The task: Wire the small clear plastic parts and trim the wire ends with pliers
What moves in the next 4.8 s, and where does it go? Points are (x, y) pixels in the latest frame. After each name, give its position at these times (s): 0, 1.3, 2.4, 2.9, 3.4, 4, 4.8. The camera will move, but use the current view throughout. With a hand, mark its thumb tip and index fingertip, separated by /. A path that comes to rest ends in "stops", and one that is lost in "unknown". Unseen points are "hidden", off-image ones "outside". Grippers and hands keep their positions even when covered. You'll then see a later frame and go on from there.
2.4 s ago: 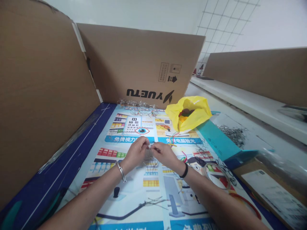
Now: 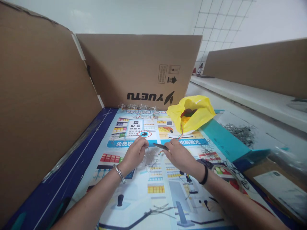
needle-nose pliers with yellow and black handles: (163, 147) (159, 149) (159, 149) (160, 149) (160, 150) stops
right hand: (165, 151)/(166, 149) (157, 153)/(154, 153) (156, 152)/(156, 155) (160, 152)/(161, 155) (159, 154)/(161, 155) (159, 154)/(162, 158) (160, 154)/(162, 157)

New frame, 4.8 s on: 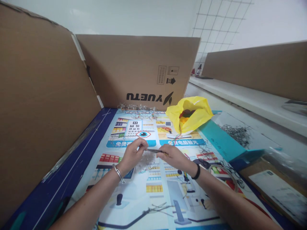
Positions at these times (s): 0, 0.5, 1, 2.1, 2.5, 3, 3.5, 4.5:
left hand: (144, 145)/(146, 149) (144, 146)/(146, 149) (150, 148)/(148, 143) (149, 152)/(147, 155) (148, 154)/(147, 158) (146, 154)/(147, 158) (147, 155)/(148, 157) (146, 152)/(146, 154)

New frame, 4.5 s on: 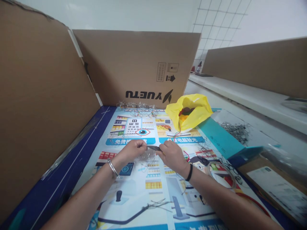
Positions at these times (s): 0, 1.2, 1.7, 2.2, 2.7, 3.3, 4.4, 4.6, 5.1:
needle-nose pliers with yellow and black handles: (156, 148) (157, 151) (157, 151) (156, 151) (159, 148) (152, 160) (160, 165) (159, 164) (156, 166)
bunch of thin wires with clear plastic parts: (148, 156) (147, 159) (148, 159) (147, 159) (140, 150) (137, 150) (139, 151) stops
left hand: (145, 149)/(145, 152) (146, 154)/(145, 156) (146, 153)/(145, 156) (146, 152)/(145, 155) (140, 142)/(139, 146) (135, 142)/(135, 145) (137, 145)/(139, 147) (137, 145)/(139, 147) (137, 146)/(142, 146)
right hand: (157, 151)/(162, 152) (157, 154)/(162, 151) (157, 155)/(161, 152) (156, 154)/(161, 152) (160, 150)/(163, 149) (153, 163)/(157, 160) (162, 168)/(167, 165) (160, 167)/(166, 164) (159, 169)/(163, 166)

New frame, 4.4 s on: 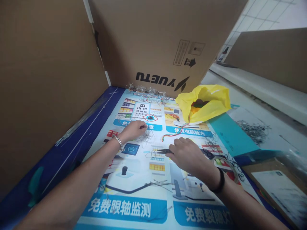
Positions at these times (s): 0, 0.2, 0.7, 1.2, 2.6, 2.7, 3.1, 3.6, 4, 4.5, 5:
needle-nose pliers with yellow and black handles: (166, 151) (165, 150) (161, 151) (162, 151) (162, 149) (166, 143) (172, 140) (171, 142) (176, 137) (172, 141) (173, 141)
single thin wire piece: hidden hidden hidden hidden (152, 128) (153, 125) (163, 131) (163, 132) (160, 128) (165, 127) (166, 127)
left hand: (144, 129)/(145, 132) (144, 129)/(146, 131) (144, 130)/(149, 131) (145, 131)/(149, 131) (156, 127)/(158, 124) (158, 124)/(157, 120) (161, 126)/(166, 126) (163, 129)/(165, 132) (157, 125)/(158, 129) (160, 129)/(162, 132) (161, 132)/(164, 134)
right hand: (168, 154)/(173, 152) (166, 152)/(171, 151) (164, 154)/(169, 152) (165, 155)/(170, 153) (163, 152)/(168, 152) (166, 147)/(171, 146) (173, 142)/(176, 151) (175, 144)/(175, 153) (175, 139)/(177, 142) (176, 140)/(169, 153) (176, 140)/(170, 153)

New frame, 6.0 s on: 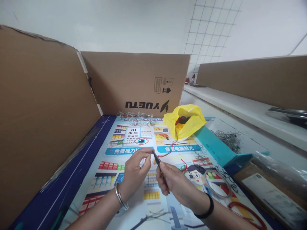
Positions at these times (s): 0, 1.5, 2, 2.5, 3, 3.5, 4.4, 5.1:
needle-nose pliers with yellow and black handles: (159, 163) (158, 162) (157, 163) (158, 165) (161, 170) (161, 164) (161, 165) (159, 169)
single thin wire piece: (152, 151) (151, 153) (150, 154) (149, 158) (151, 166) (149, 161) (149, 159) (149, 162)
left hand: (148, 157)/(152, 159) (148, 154)/(150, 156) (148, 154)/(151, 156) (147, 155)/(149, 159) (150, 162)/(152, 167) (146, 156)/(147, 159) (150, 154)/(148, 160) (152, 161)/(148, 164)
right hand: (162, 162)/(158, 176) (159, 165)/(160, 177) (159, 165)/(159, 177) (159, 169)/(166, 178) (164, 173)/(168, 174) (163, 167)/(167, 166) (162, 168)/(166, 162) (164, 170)/(164, 165)

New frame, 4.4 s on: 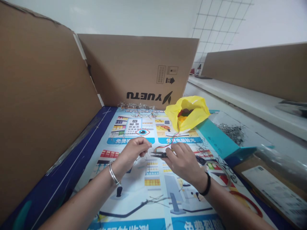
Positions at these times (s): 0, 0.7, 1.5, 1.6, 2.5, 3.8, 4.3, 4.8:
needle-nose pliers with yellow and black handles: (163, 155) (160, 159) (159, 158) (160, 158) (162, 153) (158, 149) stops
left hand: (152, 144)/(149, 149) (153, 150)/(149, 154) (152, 147)/(151, 153) (153, 148)/(152, 154) (148, 145)/(149, 147) (136, 148)/(140, 144) (138, 145)/(138, 148) (134, 143)/(135, 144)
right hand: (163, 158)/(167, 152) (165, 160)/(166, 155) (161, 162)/(167, 160) (160, 163)/(167, 161) (162, 154)/(166, 157) (157, 152)/(158, 151) stops

